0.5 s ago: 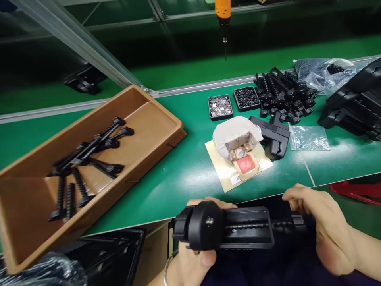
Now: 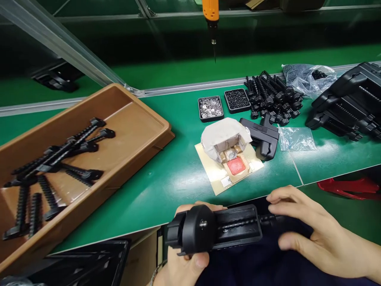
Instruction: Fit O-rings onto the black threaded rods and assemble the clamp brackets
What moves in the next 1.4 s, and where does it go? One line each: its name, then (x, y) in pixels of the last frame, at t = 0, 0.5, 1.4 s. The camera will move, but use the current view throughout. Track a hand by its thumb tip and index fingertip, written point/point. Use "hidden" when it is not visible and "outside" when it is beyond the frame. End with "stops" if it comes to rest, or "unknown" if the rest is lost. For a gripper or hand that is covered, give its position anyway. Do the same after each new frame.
right hand: (282, 240)/(269, 207) (280, 243)/(269, 214) (276, 244)/(265, 215)

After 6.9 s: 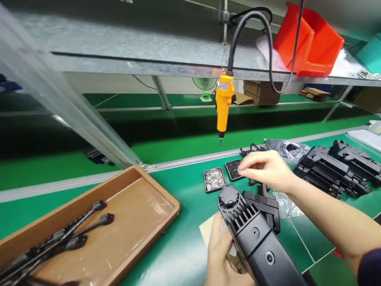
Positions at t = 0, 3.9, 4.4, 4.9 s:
black clamp bracket: (253, 234) hidden hidden (265, 237)
right hand: (234, 174)/(234, 177) (318, 256)/(312, 257) (318, 278)/outside (276, 248)/(271, 262)

